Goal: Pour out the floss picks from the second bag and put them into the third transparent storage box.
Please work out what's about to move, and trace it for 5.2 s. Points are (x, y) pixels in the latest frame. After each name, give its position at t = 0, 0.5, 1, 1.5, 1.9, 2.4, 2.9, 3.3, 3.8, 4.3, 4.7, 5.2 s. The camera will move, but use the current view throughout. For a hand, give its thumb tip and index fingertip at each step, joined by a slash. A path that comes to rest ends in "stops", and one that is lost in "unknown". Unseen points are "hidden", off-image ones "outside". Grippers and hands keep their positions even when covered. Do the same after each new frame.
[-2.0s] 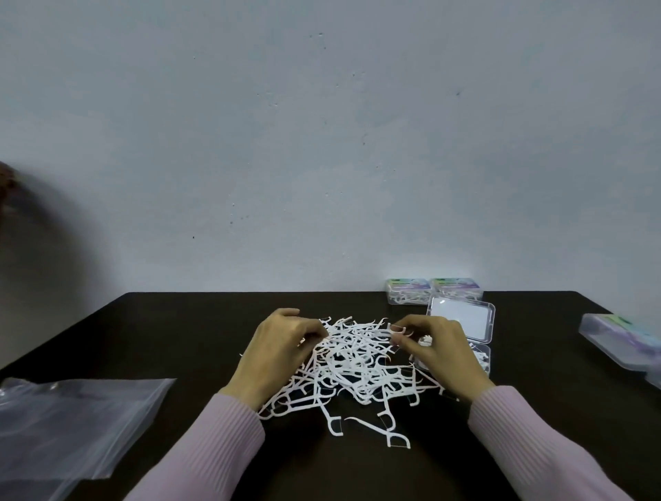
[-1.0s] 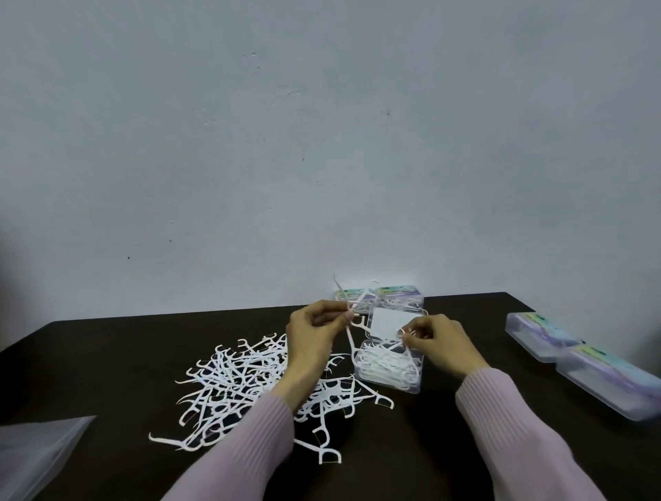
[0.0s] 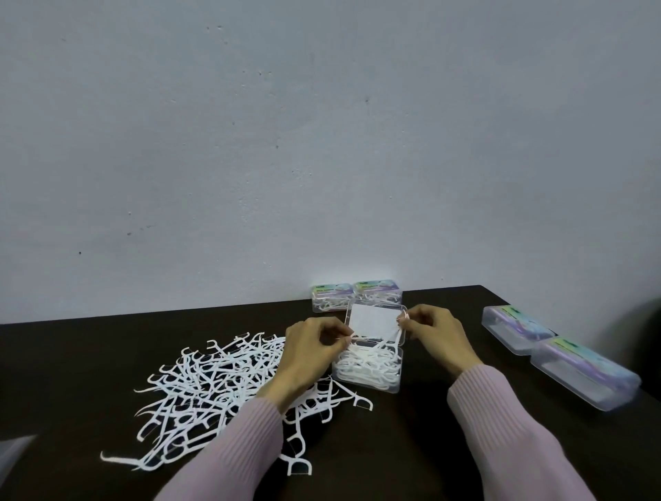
small bunch of white floss picks: (400, 330) (408, 321) (394, 333) (379, 346) (369, 344) hidden hidden hidden hidden hidden hidden hidden
left hand: (354, 337)/(358, 333) (350, 334)/(356, 332) (374, 358)/(368, 332) (365, 352)/(359, 329) (365, 344)/(358, 323) (343, 318)/(342, 318) (347, 334)/(346, 323) (346, 355)/(347, 324) (351, 322)/(353, 327) (352, 333)/(361, 326) (350, 324)/(342, 312) (359, 344)/(346, 321)
right hand: (398, 317)/(396, 315) (417, 308)/(415, 303) (394, 327)/(394, 321) (384, 344)/(380, 337) (378, 343)/(371, 333) (393, 313)/(389, 326) (396, 315)/(386, 322) (380, 356)/(384, 317) (397, 316)/(376, 319) (384, 337)/(376, 325) (391, 357)/(381, 329) (391, 335)/(380, 326)

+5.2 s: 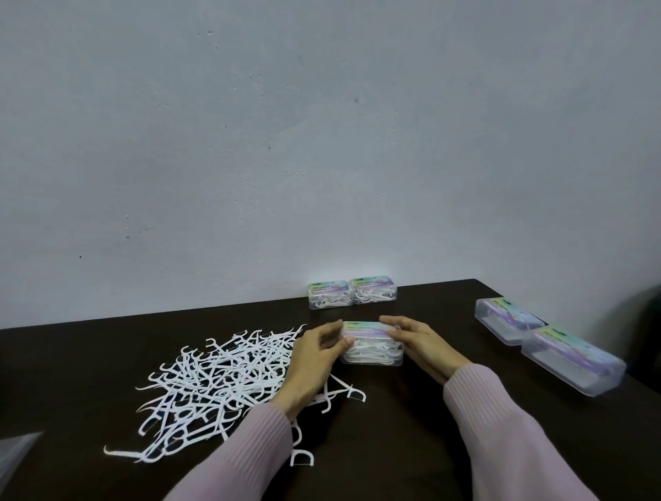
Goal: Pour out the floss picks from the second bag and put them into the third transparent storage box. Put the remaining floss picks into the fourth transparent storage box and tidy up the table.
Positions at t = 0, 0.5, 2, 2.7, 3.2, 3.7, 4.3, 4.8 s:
clear plastic storage box: (372, 343) (372, 344) (370, 345) (370, 347) (368, 346) (363, 341) (329, 314) (323, 310)
left hand: (353, 338)/(341, 317) (353, 341)/(353, 317) (351, 341)/(355, 319) (351, 346)/(354, 324) (353, 344)/(357, 319) (336, 340)/(338, 305) (263, 309)/(272, 292) (267, 310)/(275, 291)
right hand: (385, 329)/(374, 320) (383, 338)/(373, 321) (385, 340)/(362, 321) (380, 357)/(368, 330) (382, 352)/(367, 331) (376, 334)/(364, 325) (336, 326)/(331, 296) (356, 330)/(345, 290)

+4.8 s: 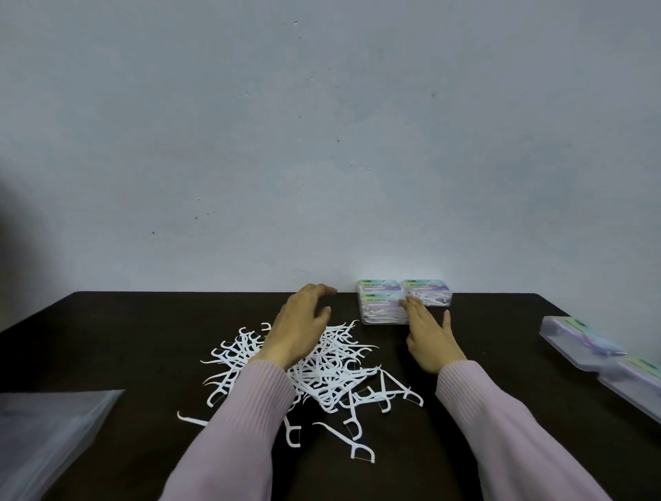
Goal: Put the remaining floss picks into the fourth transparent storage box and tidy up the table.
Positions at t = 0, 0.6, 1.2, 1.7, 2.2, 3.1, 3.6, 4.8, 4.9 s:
clear plastic storage box: (580, 342) (580, 342) (519, 343) (425, 337) (412, 342) (421, 340) (419, 332) stops
pile of white floss picks: (299, 370) (299, 370) (299, 370) (299, 370) (290, 375) (294, 383) (290, 392) stops
left hand: (329, 302)/(336, 284) (415, 345)/(416, 327) (465, 351)/(473, 330) (370, 331)/(368, 309) (356, 347)/(359, 333) (377, 351)/(362, 320) (392, 339)/(383, 299) (363, 333)/(371, 309) (357, 335)/(367, 310)
right hand: (411, 332)/(402, 291) (515, 354)/(521, 319) (494, 352)/(517, 317) (416, 350)/(429, 315) (406, 357)/(418, 319) (412, 357)/(428, 317) (411, 348)/(428, 304) (412, 354)/(426, 302) (417, 358)/(434, 305)

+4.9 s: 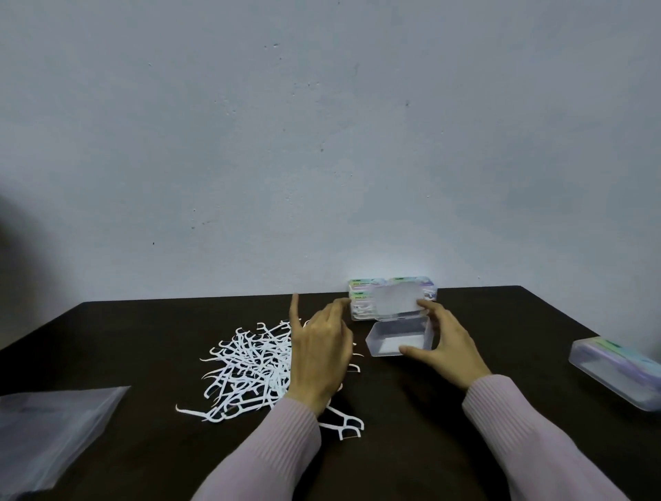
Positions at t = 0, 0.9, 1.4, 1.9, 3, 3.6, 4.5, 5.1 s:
pile of white floss picks: (265, 369) (265, 369) (265, 369) (270, 364) (278, 360) stops
small bunch of white floss picks: hidden hidden hidden (275, 377) (261, 310) (322, 292) (384, 316) (391, 348)
small bunch of white floss picks: hidden hidden hidden (300, 372) (321, 315) (386, 300) (401, 324) (406, 349)
left hand: (341, 328)/(348, 305) (272, 357)/(274, 340) (266, 391)/(275, 359) (288, 379)/(297, 368) (265, 316)/(265, 315) (322, 300)/(321, 295) (386, 309)/(385, 307) (380, 329)/(383, 323)
right hand: (397, 347)/(413, 298) (355, 385)/(349, 357) (313, 380)/(305, 337) (301, 373)/(294, 361) (329, 324)/(327, 323) (390, 294)/(386, 289) (406, 318)/(397, 314) (407, 338)/(402, 330)

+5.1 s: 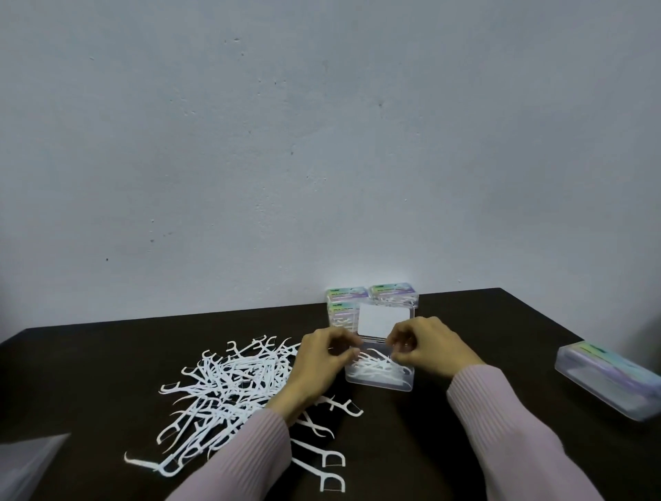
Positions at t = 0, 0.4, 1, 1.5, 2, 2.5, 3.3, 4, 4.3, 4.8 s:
small bunch of white floss picks: hidden hidden hidden hidden hidden hidden hidden (235, 411) (229, 399) (225, 389)
left hand: (361, 346)/(363, 339) (355, 346)/(369, 341) (360, 345)/(372, 342) (299, 361)/(317, 359) (204, 426)/(212, 395) (233, 424)/(240, 392) (248, 415)/(245, 401) (253, 410)/(248, 396) (242, 397)/(243, 383) (238, 388)/(240, 372)
right hand: (390, 355)/(384, 346) (383, 351)/(372, 349) (386, 347)/(367, 350) (330, 356)/(321, 357) (302, 448)/(294, 385) (300, 398)/(285, 385) (281, 400)/(263, 365) (285, 401)/(283, 385) (280, 397)/(278, 376) (280, 387)/(293, 384)

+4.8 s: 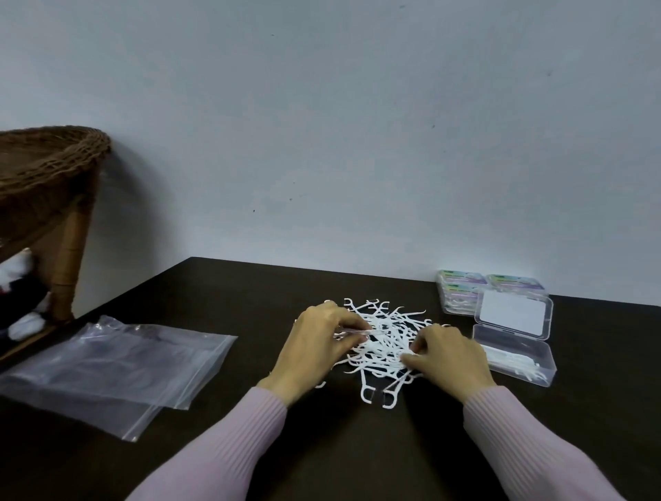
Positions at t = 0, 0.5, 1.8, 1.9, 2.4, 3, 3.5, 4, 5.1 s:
small bunch of white floss picks: (359, 333) (362, 330) (539, 330) (545, 335) (555, 345) (536, 352) stops
left hand: (371, 335)/(374, 321) (375, 331)/(376, 320) (534, 342)/(530, 326) (534, 346)/(530, 328) (532, 356)/(525, 340) (503, 339)/(512, 331) (505, 335)/(512, 329) (491, 343)/(502, 323) (389, 366)/(396, 340)
right hand: (402, 345)/(412, 346) (409, 352)/(411, 348) (531, 328)/(517, 321) (536, 324)/(521, 317) (528, 332)/(523, 312) (522, 338)/(537, 334) (518, 340)/(509, 331) (536, 361)/(521, 352) (432, 377)/(429, 358)

